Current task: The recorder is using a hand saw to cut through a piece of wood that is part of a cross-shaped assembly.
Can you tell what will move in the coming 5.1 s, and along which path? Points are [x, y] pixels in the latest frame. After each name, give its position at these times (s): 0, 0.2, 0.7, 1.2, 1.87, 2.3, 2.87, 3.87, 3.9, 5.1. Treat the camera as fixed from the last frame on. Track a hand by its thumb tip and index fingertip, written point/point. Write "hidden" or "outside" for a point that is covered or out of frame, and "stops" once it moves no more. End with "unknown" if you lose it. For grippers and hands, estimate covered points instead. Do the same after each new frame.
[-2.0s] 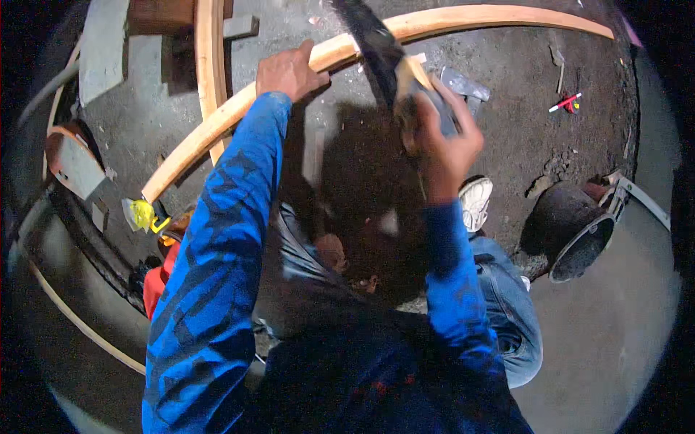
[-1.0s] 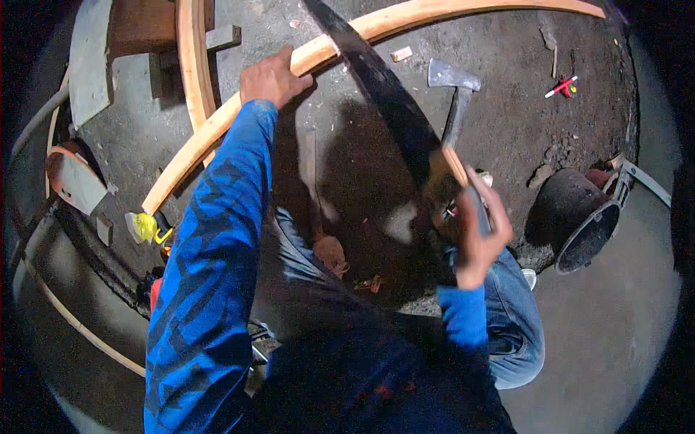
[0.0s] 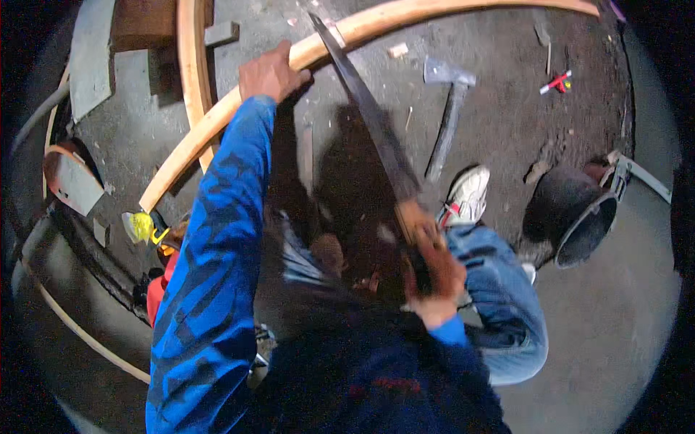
hand saw: [389, 157] [354, 124] [535, 123] [514, 121] stops
long notched wooden beam: [347, 30] [348, 24] [356, 20] [351, 16] [345, 18] [337, 22] [338, 22] [358, 21] [358, 22] [273, 83]
small metal nail: [408, 118] [408, 118] [408, 118] [408, 118] [356, 60] [337, 35] [341, 29] [351, 65] [351, 65] hidden
left hand: [306, 73]/[285, 53] [304, 72]/[283, 52] [305, 67]/[292, 43] [304, 66]/[294, 43] [304, 65]/[290, 45] [302, 64]/[289, 46] [304, 62]/[285, 47] [304, 69]/[291, 44] [304, 70]/[290, 45] [151, 215]/[143, 208]
right hand: [395, 247]/[401, 211] [369, 214]/[375, 179] [517, 180]/[533, 163] [433, 147]/[444, 141] [369, 70]/[373, 69] [342, 42]/[348, 44] [344, 35]/[345, 36] [373, 112]/[379, 104] [372, 109]/[379, 101] [323, 89]/[325, 79]

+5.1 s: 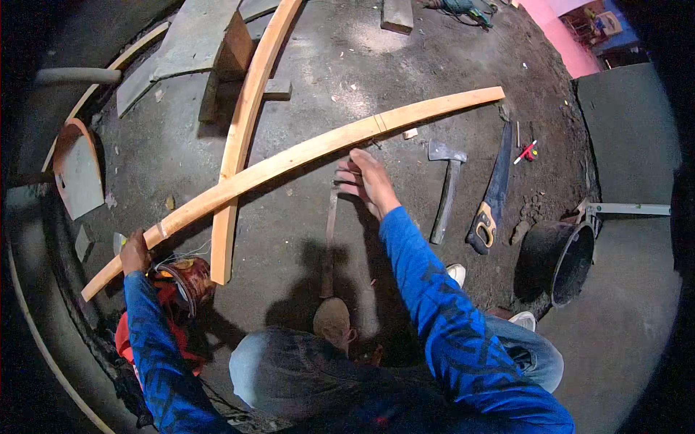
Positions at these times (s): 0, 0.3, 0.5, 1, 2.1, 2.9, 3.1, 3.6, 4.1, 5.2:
hand saw: [496, 190] [496, 190] [496, 190] [496, 190] [496, 190] [496, 190] [496, 190] [497, 186] [493, 199] [417, 174]
long notched wooden beam: [299, 155] [294, 159] [294, 159] [315, 151] [319, 153] [321, 152] [325, 151] [326, 142] [346, 108] [346, 117]
flat metal chisel: [330, 241] [330, 241] [330, 241] [330, 241] [367, 224] [393, 175] [387, 223] stops
left hand: [146, 247]/[140, 235] [149, 241]/[145, 224] [203, 210]/[195, 179] [309, 171]/[296, 146] [315, 169]/[298, 151] [313, 170]/[297, 153] [317, 167]/[300, 145] [341, 158]/[335, 137] [351, 123]/[346, 102] [375, 105]/[346, 115]
right hand: [355, 155]/[352, 152] [401, 186]/[404, 179] [403, 205]/[405, 198] [467, 219]/[475, 213] [371, 247]/[379, 229] [406, 220]/[407, 198] [399, 248]/[401, 229] [474, 244]/[487, 228] [468, 258]/[483, 240] [410, 272]/[425, 262]

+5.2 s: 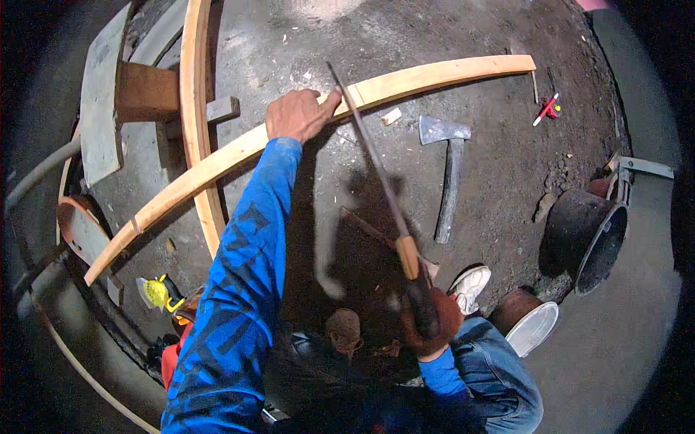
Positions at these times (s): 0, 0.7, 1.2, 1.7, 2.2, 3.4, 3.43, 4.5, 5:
hand saw: [391, 201] [397, 196] [402, 189] [395, 153] [402, 136] [329, 98] [333, 93] [360, 110] [349, 90]
left hand: [337, 93]/[309, 110] [329, 96]/[305, 110] [330, 96]/[303, 111] [333, 96]/[300, 113] [335, 95]/[304, 113] [323, 87]/[311, 106] stops
right hand: [397, 307]/[414, 293] [398, 330]/[418, 300] [406, 320]/[424, 289] [405, 286]/[417, 265] [403, 262]/[422, 240] [385, 207]/[404, 193] [378, 192]/[397, 179] [378, 194]/[391, 179] [379, 185]/[393, 157]

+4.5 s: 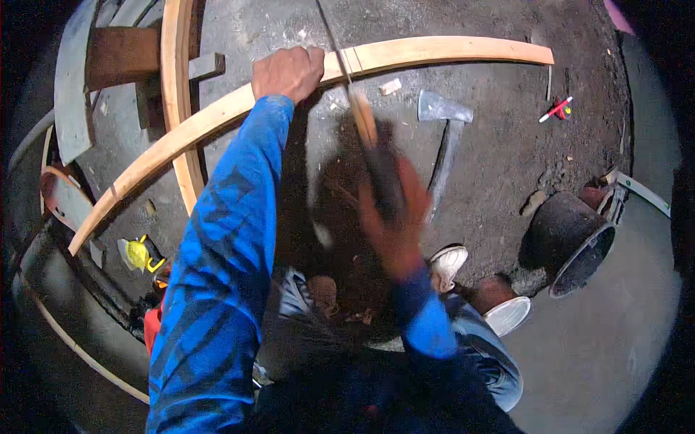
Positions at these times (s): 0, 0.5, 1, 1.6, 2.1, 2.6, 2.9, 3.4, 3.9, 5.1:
hand saw: [356, 100] [356, 68] [359, 60] [397, 172] [405, 189] [401, 181] [387, 137] [401, 182] [406, 193] [370, 100]
long notched wooden beam: [299, 74] [294, 75] [290, 73] [286, 71] [285, 74] [283, 74] [283, 68] [282, 68] [286, 64] [284, 80]
left hand: [314, 52]/[299, 66] [313, 46]/[304, 58] [314, 49]/[303, 59] [315, 43]/[301, 53] [314, 39]/[303, 46] [318, 40]/[305, 52] [316, 34]/[300, 42] [311, 35]/[303, 38] [313, 31]/[304, 36] [320, 55]/[309, 57]
right hand: [366, 176]/[382, 160] [367, 165]/[386, 135] [373, 168]/[388, 153] [415, 245]/[420, 239] [410, 266]/[425, 259] [410, 252]/[422, 242] [397, 211]/[409, 208] [412, 246]/[425, 237] [414, 269]/[429, 258] [382, 201]/[396, 188]

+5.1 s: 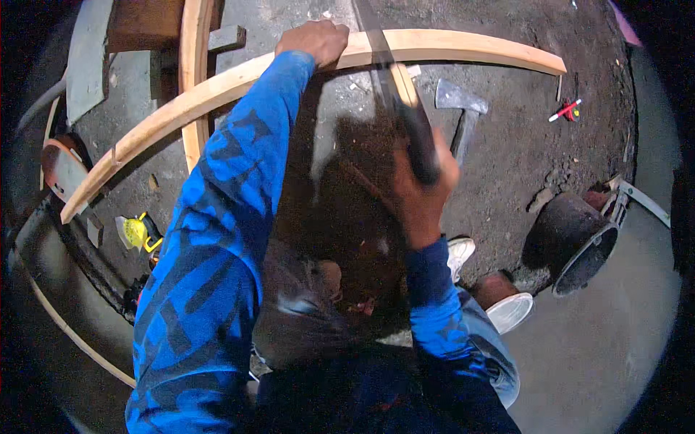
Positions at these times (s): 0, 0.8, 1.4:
hand saw: [396, 76] [398, 74] [465, 114]
right hand: [403, 176]/[417, 164] [416, 182]/[424, 177] [417, 190]/[436, 168]

